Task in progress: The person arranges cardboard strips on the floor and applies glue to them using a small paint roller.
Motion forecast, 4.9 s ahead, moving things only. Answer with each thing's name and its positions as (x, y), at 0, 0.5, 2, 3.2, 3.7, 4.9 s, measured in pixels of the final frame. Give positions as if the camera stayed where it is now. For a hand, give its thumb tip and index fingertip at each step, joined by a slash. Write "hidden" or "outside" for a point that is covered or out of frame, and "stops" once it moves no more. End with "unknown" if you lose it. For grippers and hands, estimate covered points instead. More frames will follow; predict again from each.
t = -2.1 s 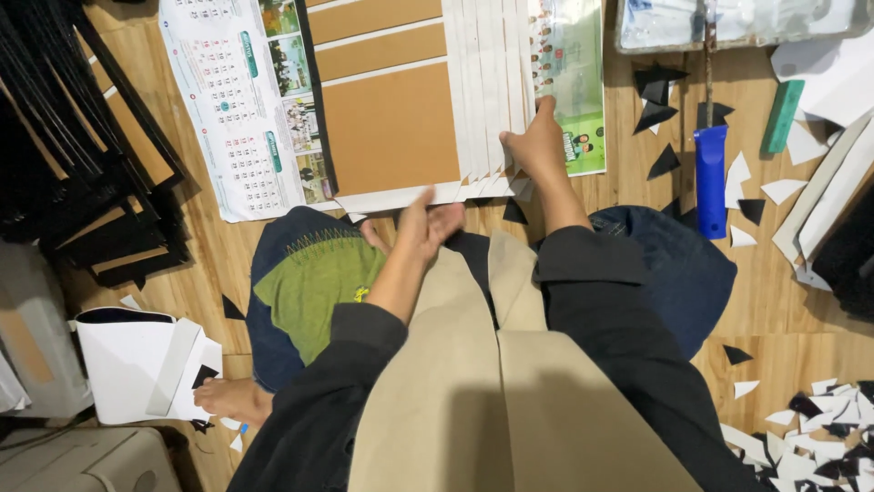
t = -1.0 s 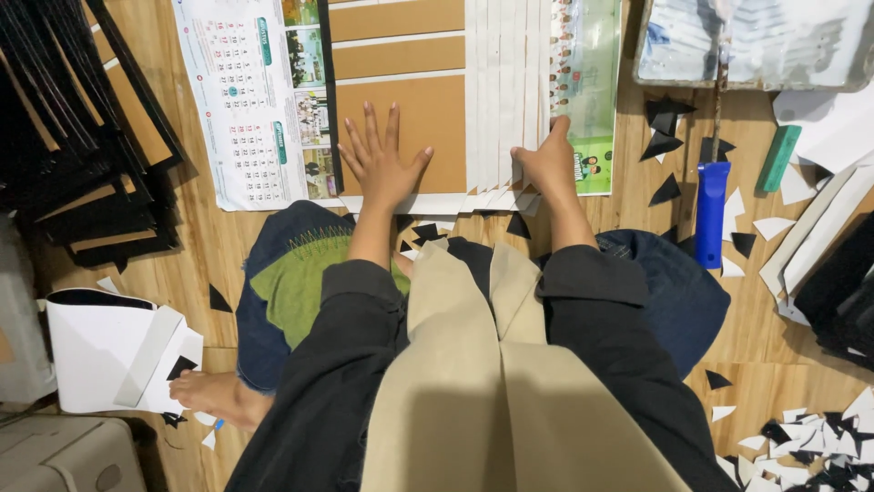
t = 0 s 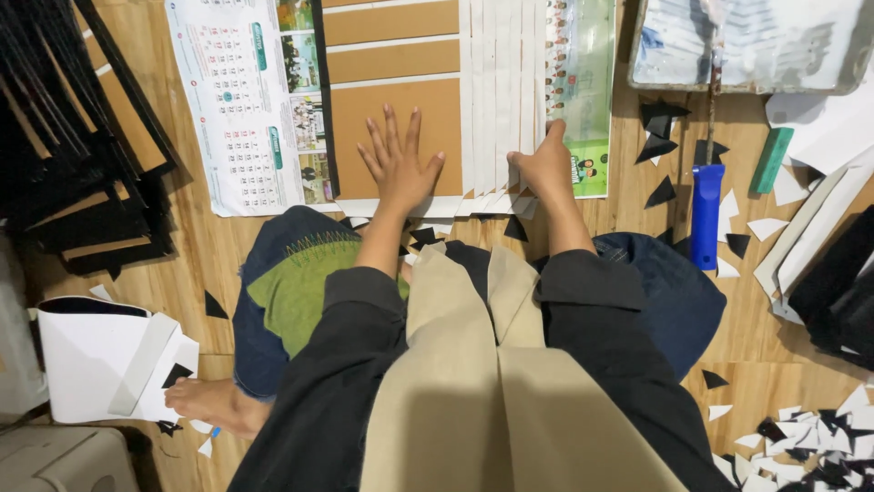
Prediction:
small paint roller with blue handle: (709, 171) (709, 171) (778, 138) (730, 213) (561, 165) (519, 130)
left hand: (441, 155)/(418, 110) (457, 176)/(420, 106) (447, 178)/(408, 109) stops
right hand: (510, 154)/(546, 128) (470, 196)/(469, 164) (866, 155)/(859, 173) outside/(816, 281) (594, 211)/(605, 218) (511, 175)/(532, 158)

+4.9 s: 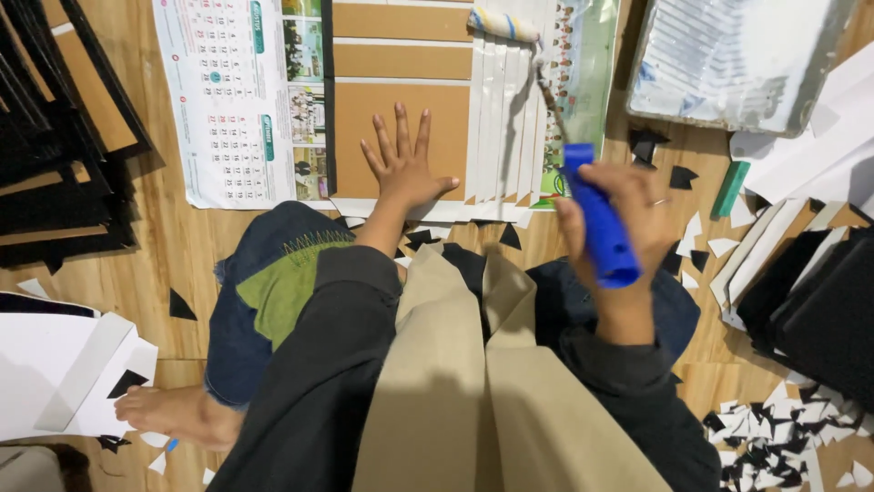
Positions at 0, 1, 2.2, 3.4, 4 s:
small paint roller with blue handle: (578, 154) (591, 42) (589, 86) (646, 6) (610, 205)
right hand: (566, 195)/(583, 181) (580, 63)/(599, 46) (588, 98)/(608, 86) (682, 34)/(674, 60) (638, 265)/(641, 272)

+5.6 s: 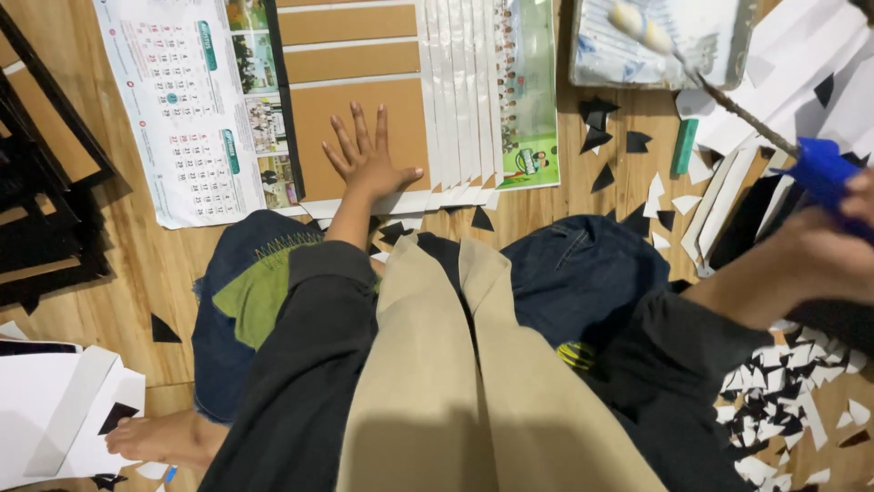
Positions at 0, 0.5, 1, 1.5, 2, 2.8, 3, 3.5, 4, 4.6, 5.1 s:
small paint roller with blue handle: hidden (742, 106) (695, 238) (577, 254) (563, 257) (584, 263) (565, 251) (601, 205) (609, 214) (662, 191) (591, 233)
left hand: (423, 170)/(379, 105) (424, 168)/(381, 103) (422, 167)/(379, 103) (412, 146)/(383, 102) (411, 145)/(384, 101) (408, 147)/(383, 103) stops

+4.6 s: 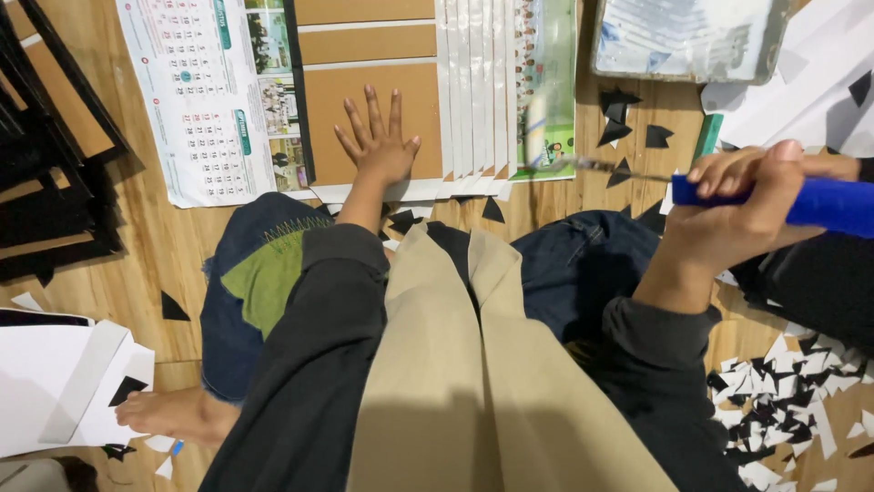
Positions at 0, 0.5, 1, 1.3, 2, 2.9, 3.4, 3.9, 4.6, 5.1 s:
small paint roller with blue handle: (683, 189) (612, 231) (571, 92) (569, 56) outside (588, 91) (618, 221) (689, 183) (683, 142) (683, 142)
left hand: (417, 138)/(393, 92) (417, 136)/(394, 91) (418, 142)/(398, 93) (418, 142)/(397, 93) (419, 140)/(399, 93) (420, 140)/(400, 97) (421, 139)/(401, 95) (419, 140)/(398, 91) (419, 137)/(399, 92) (423, 127)/(422, 109)
right hand: (776, 151)/(750, 189) (679, 245)/(716, 267) (585, 103)/(609, 112) (577, 55)/(599, 56) outside (606, 118)/(614, 131) (645, 264)/(658, 268) (772, 210)/(790, 227) (564, 156)/(560, 172) (500, 182)/(494, 187)

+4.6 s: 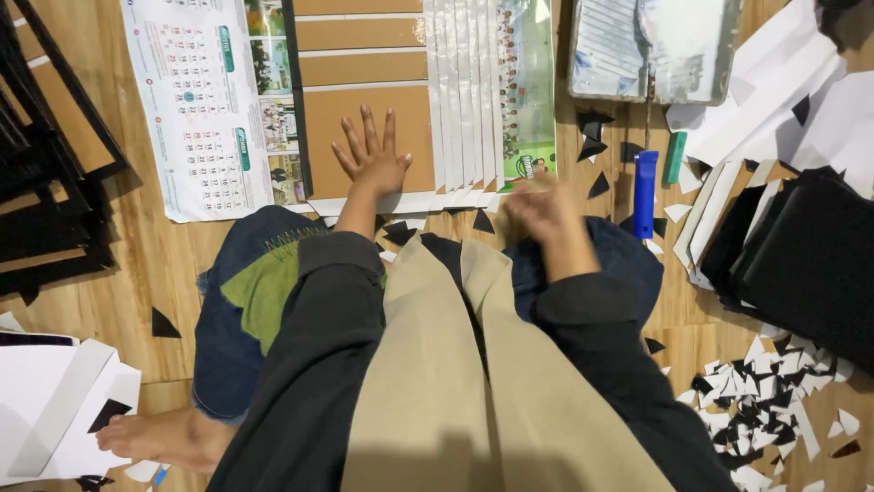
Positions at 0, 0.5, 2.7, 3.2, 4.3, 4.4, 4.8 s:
stack of black-backed cardboard covers: (817, 267) (817, 267) (817, 267) (817, 267) (817, 267) (817, 267) (873, 275)
left hand: (406, 154)/(386, 113) (411, 142)/(410, 127) outside outside (251, 195)/(250, 185) stops
right hand: (543, 168)/(540, 183) (484, 197)/(478, 203) (449, 171)/(455, 161) (457, 166)/(460, 161) (745, 291)/(770, 290) (733, 299)/(769, 291) (763, 290)/(762, 293)

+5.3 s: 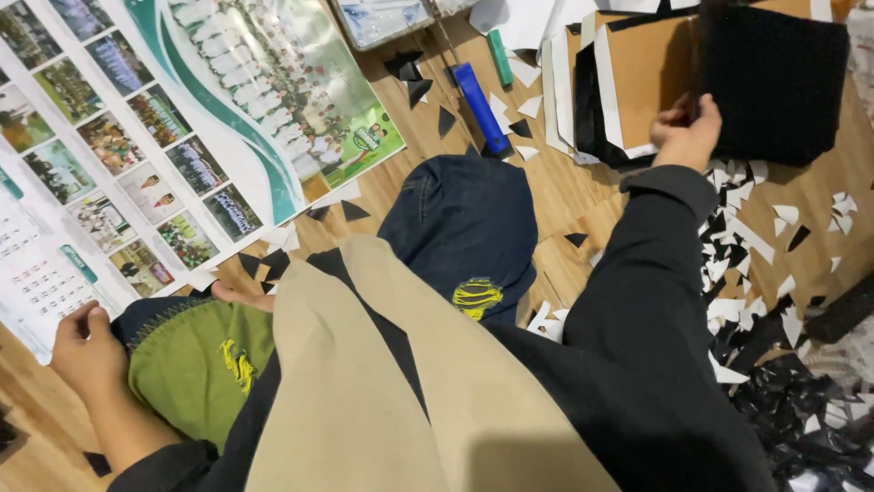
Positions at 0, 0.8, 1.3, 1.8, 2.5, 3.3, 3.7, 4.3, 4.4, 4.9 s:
stack of black-backed cardboard covers: (767, 85) (719, 112) (487, 186) (283, 250) (99, 232) (91, 177) (163, 106) (174, 103) (174, 105) (195, 108)
left hand: (93, 314)/(94, 305) (101, 313)/(100, 306) (204, 186)/(161, 156) (37, 274)/outside (16, 319)/outside outside unknown
right hand: (699, 94)/(699, 103) (674, 162)/(680, 164) unknown

